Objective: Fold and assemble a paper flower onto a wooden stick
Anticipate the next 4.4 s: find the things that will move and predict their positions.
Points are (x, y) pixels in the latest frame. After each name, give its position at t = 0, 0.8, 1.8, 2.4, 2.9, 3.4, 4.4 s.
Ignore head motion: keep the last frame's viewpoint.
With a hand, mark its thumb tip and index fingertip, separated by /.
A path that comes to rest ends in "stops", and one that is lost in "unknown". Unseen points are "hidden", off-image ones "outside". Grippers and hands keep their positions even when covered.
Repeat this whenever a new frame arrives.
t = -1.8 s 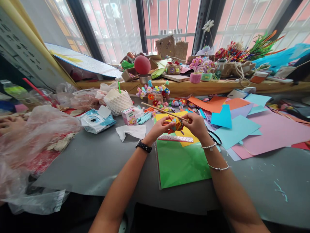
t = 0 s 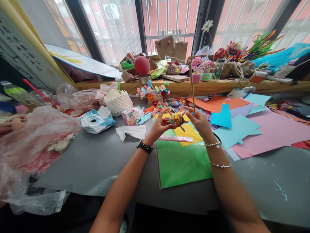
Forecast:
wooden stick: (193, 89) (169, 119) (171, 102) (162, 121) (161, 121) (162, 123) (164, 126)
multicolored folded paper flower: (177, 120) (171, 116) (170, 118) (171, 118) (170, 119) (170, 119) (170, 122)
left hand: (177, 126)/(171, 108) (170, 120)/(168, 114) (173, 124)/(169, 113) (173, 126)/(170, 115) (174, 125)/(170, 115) (174, 127)/(171, 116) (174, 129)/(171, 118)
right hand: (187, 114)/(182, 109) (180, 117)/(184, 121) (182, 115)/(179, 113) (175, 124)/(175, 121) (175, 125)/(176, 122) (174, 126)/(175, 124) (174, 130)/(174, 126)

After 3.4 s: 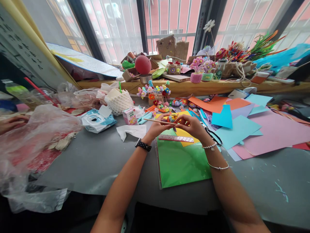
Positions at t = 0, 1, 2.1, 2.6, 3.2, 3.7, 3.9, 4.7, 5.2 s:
wooden stick: (163, 122) (164, 126) (165, 118) (165, 120) (164, 122) (164, 120) (166, 118) (171, 121) (171, 125)
multicolored folded paper flower: (171, 118) (170, 121) (170, 121) (171, 120) (171, 120) (172, 120) (172, 118) (173, 122) (172, 126)
left hand: (174, 126)/(171, 116) (174, 129)/(172, 118) (174, 128)/(172, 119) (175, 127)/(171, 117) (175, 126)/(171, 117) (175, 126)/(172, 118) (174, 122)/(167, 110) (173, 125)/(174, 123) (172, 125)/(172, 125)

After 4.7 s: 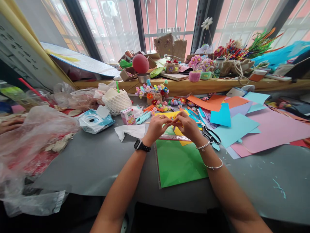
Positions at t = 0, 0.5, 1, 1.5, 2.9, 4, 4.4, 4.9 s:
wooden stick: (170, 120) (170, 124) (170, 125) (171, 127) (171, 122) (160, 124) stops
multicolored folded paper flower: (172, 121) (170, 125) (171, 128) (171, 130) (173, 118) stops
left hand: (172, 124)/(172, 123) (170, 124)/(170, 124) (171, 126)/(171, 126) (170, 128)/(170, 128) (171, 123)/(170, 124) (169, 119)/(171, 113) stops
right hand: (174, 122)/(173, 123) (173, 123)/(173, 125) (173, 124)/(174, 126) (173, 128)/(172, 128) (171, 122)/(177, 129) (173, 124)/(178, 129) (173, 122)/(178, 125) (172, 123)/(178, 125)

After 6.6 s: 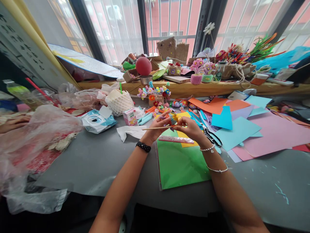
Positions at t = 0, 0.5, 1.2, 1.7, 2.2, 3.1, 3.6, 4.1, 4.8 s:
wooden stick: (161, 127) (161, 126) (162, 123) (161, 126) (161, 128) (169, 109) (206, 97) (210, 100) (175, 115)
left hand: (170, 119)/(171, 110) (170, 119)/(171, 110) (169, 118)/(172, 112) (169, 118)/(171, 110) (170, 118)/(171, 110) (169, 117)/(171, 111) (169, 121)/(172, 110) (175, 128)/(174, 109) (165, 115)/(168, 115)
right hand: (172, 127)/(178, 127) (172, 126)/(179, 127) (173, 124)/(181, 126) (172, 126)/(179, 127) (172, 127)/(180, 127) (181, 116)/(183, 122) (182, 117)/(181, 117) (185, 114)/(183, 117) (179, 119)/(179, 116)

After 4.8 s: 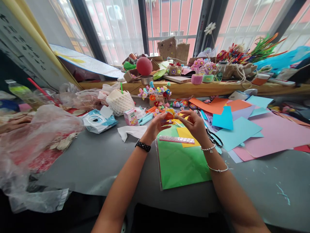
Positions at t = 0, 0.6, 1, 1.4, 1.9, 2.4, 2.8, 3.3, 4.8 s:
wooden stick: (175, 115) (179, 115) (183, 107) (187, 104) (191, 102) (191, 102) (190, 102) (187, 102) (173, 112)
multicolored folded paper flower: (170, 115) (171, 114) (175, 113) (176, 112) (176, 112) (177, 112) (177, 112) (175, 116) (177, 121)
left hand: (166, 115)/(169, 115) (168, 114)/(171, 118) (176, 124)/(175, 118) (176, 124)/(179, 119) (176, 125)/(179, 119) (176, 125)/(179, 119) (175, 125)/(179, 120) (174, 124)/(176, 120) (179, 126)/(181, 126)
right hand: (180, 119)/(179, 116) (180, 119)/(181, 123) (182, 118)/(183, 123) (182, 118)/(182, 122) (182, 117)/(183, 121) (183, 117)/(184, 120) (183, 117)/(183, 121) (179, 119)/(180, 124) (179, 122)/(179, 124)

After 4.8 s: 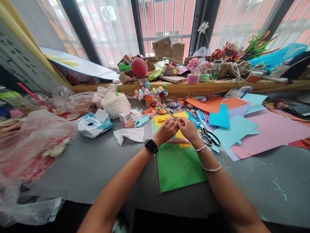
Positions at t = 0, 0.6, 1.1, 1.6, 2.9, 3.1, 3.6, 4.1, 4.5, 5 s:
wooden stick: (170, 113) (168, 111) (164, 113) (164, 115) (163, 114) (163, 115) (160, 119) (165, 113) (166, 111) (165, 113)
multicolored folded paper flower: (174, 122) (173, 123) (174, 130) (175, 135) (174, 136) (173, 136) (172, 135) (173, 129) stops
left hand: (176, 127)/(178, 126) (172, 126)/(172, 126) (171, 124)/(170, 125) (172, 128)/(171, 128) (172, 129)/(170, 127) (173, 130)/(170, 128) (172, 129)/(169, 129) (170, 123)/(169, 118) (173, 126)/(174, 120) (173, 127)/(174, 121)
right hand: (176, 122)/(176, 124) (175, 121)/(174, 124) (171, 125)/(173, 124) (172, 129)/(176, 129) (173, 129)/(175, 128) (172, 129)/(175, 128) (173, 128)/(176, 129) (174, 123)/(180, 125) (176, 121)/(174, 117) (175, 122)/(175, 124)

